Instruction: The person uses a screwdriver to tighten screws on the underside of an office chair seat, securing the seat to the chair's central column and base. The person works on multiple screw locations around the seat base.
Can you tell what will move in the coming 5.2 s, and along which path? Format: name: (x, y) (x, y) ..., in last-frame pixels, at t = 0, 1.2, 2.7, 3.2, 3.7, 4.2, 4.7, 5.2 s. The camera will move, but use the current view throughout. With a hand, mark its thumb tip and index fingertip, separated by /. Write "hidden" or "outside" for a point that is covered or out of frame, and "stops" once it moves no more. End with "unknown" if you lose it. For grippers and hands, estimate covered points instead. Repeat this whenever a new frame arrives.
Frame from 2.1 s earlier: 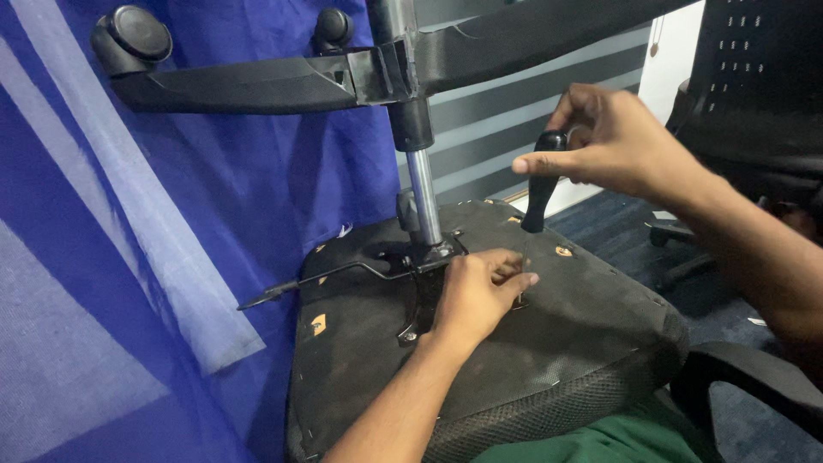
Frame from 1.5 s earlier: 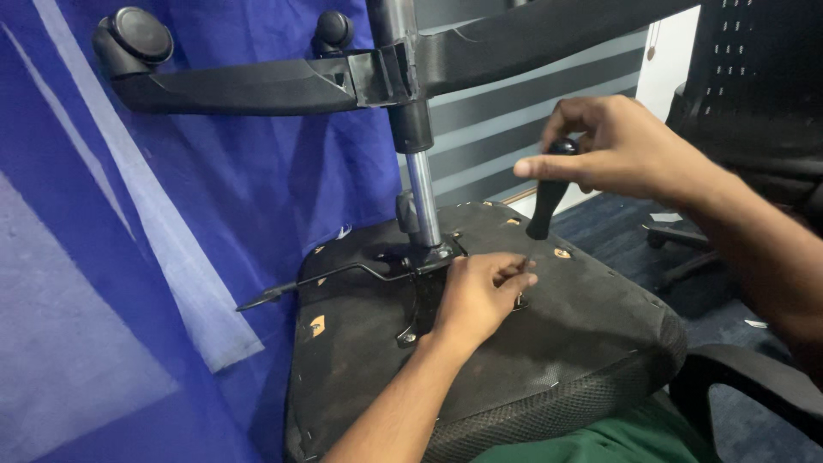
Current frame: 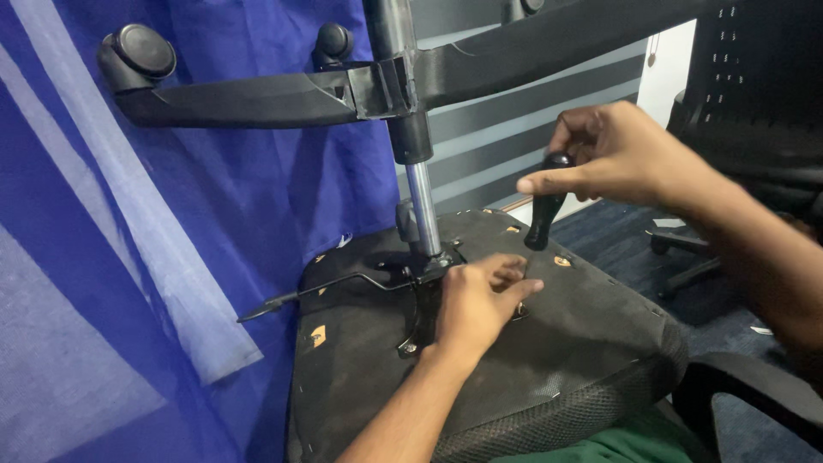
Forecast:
right hand: (534, 190)/(563, 175) (533, 196)/(560, 177) (530, 206)/(556, 172) (540, 198)/(566, 169) (544, 197)/(570, 178) (532, 197)/(546, 169) (551, 179)/(533, 142) (514, 191)/(547, 182)

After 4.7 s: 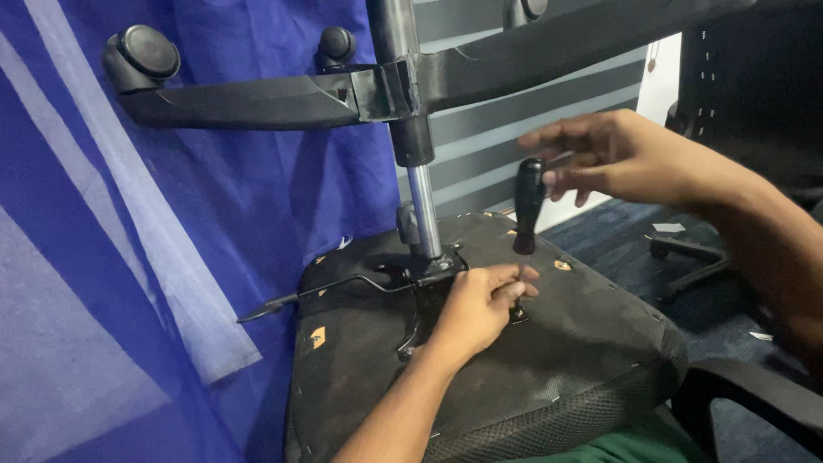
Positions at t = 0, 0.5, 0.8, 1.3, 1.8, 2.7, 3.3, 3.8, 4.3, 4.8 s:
black-handled screwdriver: (525, 237) (534, 241) (520, 237) (516, 237) (516, 238) (509, 236) (515, 232) (507, 245) (508, 257) (492, 243)
left hand: (522, 286)/(533, 273) (535, 286)/(531, 271) (526, 284)/(527, 268) (523, 283)/(528, 269) (523, 281)/(527, 268) (520, 280)/(519, 271) (513, 270)/(504, 268) (450, 197)/(432, 213) (442, 202)/(440, 217) (440, 211)/(425, 220)
right hand: (547, 183)/(529, 147) (511, 195)/(544, 187) (517, 197)/(510, 167) (512, 200)/(503, 168) (515, 207)/(498, 171) (506, 205)/(483, 181) (507, 193)/(500, 180) (468, 231)/(467, 238) (464, 247)/(459, 256) (467, 205)/(462, 210)

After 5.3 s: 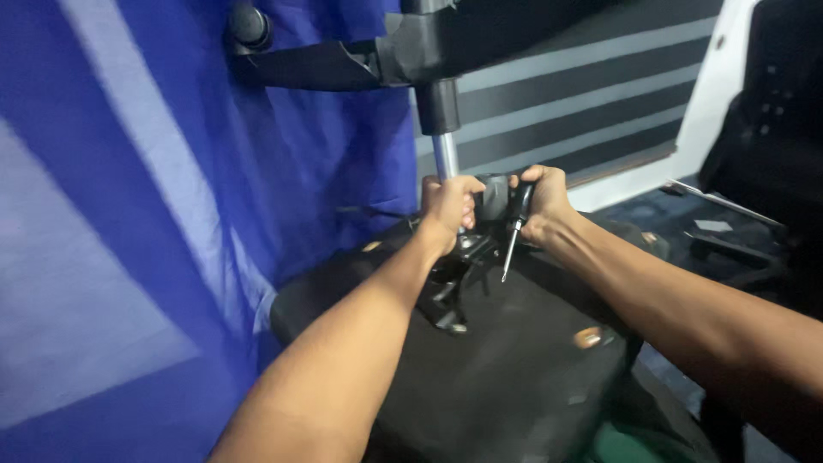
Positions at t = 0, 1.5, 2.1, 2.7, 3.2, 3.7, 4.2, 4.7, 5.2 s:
black-handled screwdriver: (517, 223) (570, 256) (561, 263) (558, 268) (553, 269) (568, 264) (561, 262) (561, 267) (568, 262)
office chair seat with column and wheeled base: (458, 239) (445, 252) stops
left hand: (479, 183)/(465, 198) (576, 327)/(581, 326) (577, 345)/(573, 338) (583, 354)/(571, 347) (577, 345)/(580, 330) (575, 336)/(591, 316) (565, 313)/(609, 290) (558, 366)/(556, 342) (562, 367)/(560, 347)
right hand: (523, 173)/(518, 182) (558, 137)/(544, 177) (534, 166)/(531, 173) (526, 199)/(527, 178) (526, 197)/(511, 179) (564, 174)/(565, 161) (566, 174)/(556, 162) (565, 184)/(551, 168) (572, 167)/(558, 168)

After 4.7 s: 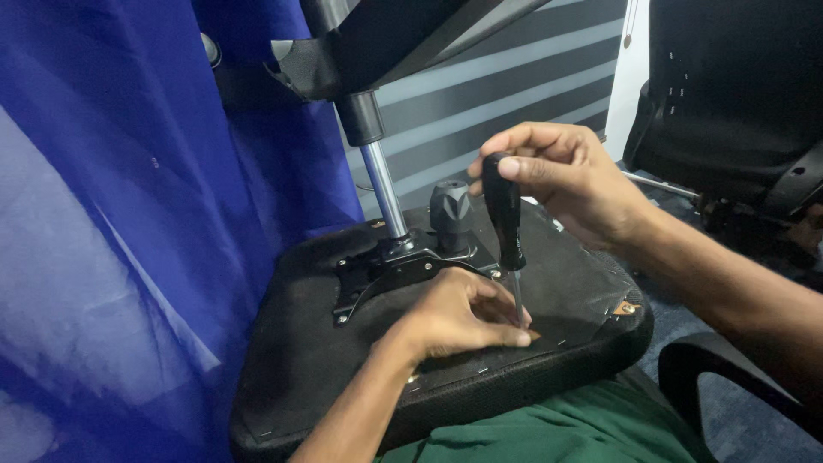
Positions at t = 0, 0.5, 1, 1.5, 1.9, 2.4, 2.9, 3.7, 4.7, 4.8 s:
right hand: (507, 171)/(494, 157) (511, 155)/(501, 157) (502, 157)/(503, 155) (508, 161)/(503, 147) (506, 164)/(499, 149) (524, 151)/(512, 144) (520, 153)/(509, 151) (514, 172)/(511, 147) (523, 165)/(515, 149) (519, 165)/(521, 147)

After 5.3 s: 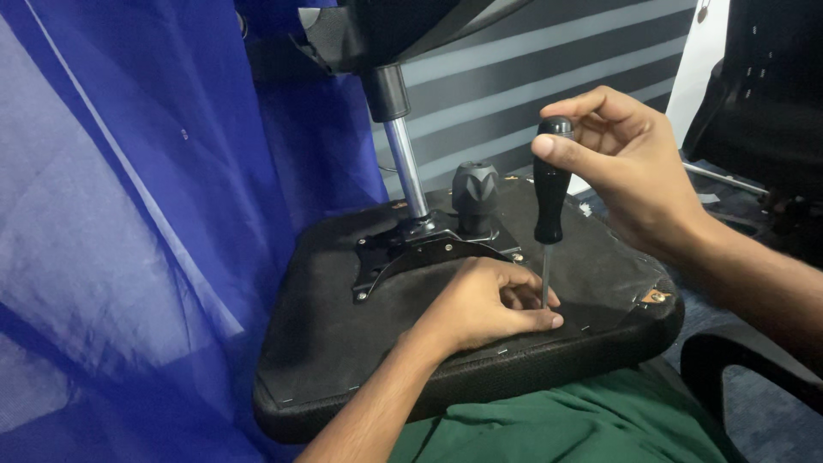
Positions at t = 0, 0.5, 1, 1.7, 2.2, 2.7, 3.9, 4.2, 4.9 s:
black-handled screwdriver: (549, 223) (548, 221) (554, 223) (568, 223) (560, 223) (555, 224) (547, 220) (536, 225) (543, 224)
right hand: (546, 148)/(543, 121) (554, 144)/(549, 119) (556, 148)/(564, 122) (584, 137)/(600, 117) (570, 147)/(576, 119) (564, 147)/(560, 120) (545, 150)/(539, 122) (537, 163)/(529, 124) (540, 162)/(535, 125)

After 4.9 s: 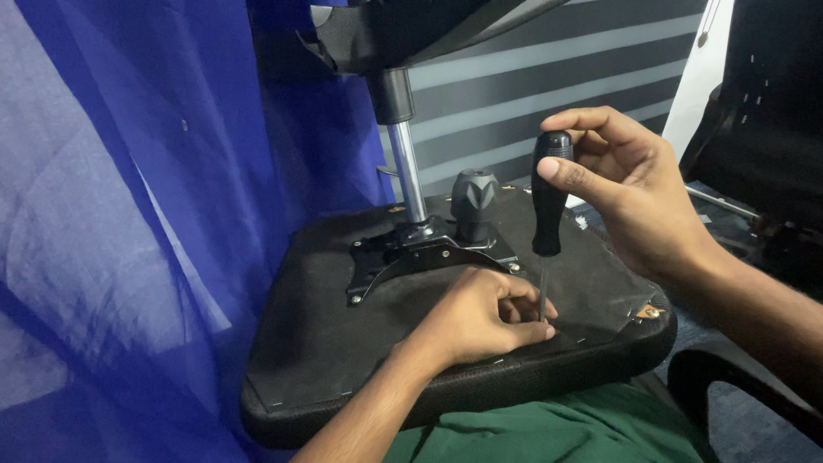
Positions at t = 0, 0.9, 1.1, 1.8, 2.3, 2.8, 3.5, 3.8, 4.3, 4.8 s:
black-handled screwdriver: (548, 234) (554, 232) (560, 234) (556, 232) (567, 232) (554, 234) stops
right hand: (548, 172)/(544, 135) (564, 169)/(563, 135) (555, 170)/(568, 132) (579, 152)/(569, 130) (584, 146)/(583, 128) (554, 163)/(555, 133) (580, 164)/(581, 133) (579, 159)/(575, 129) (581, 165)/(567, 131) (579, 162)/(568, 127)

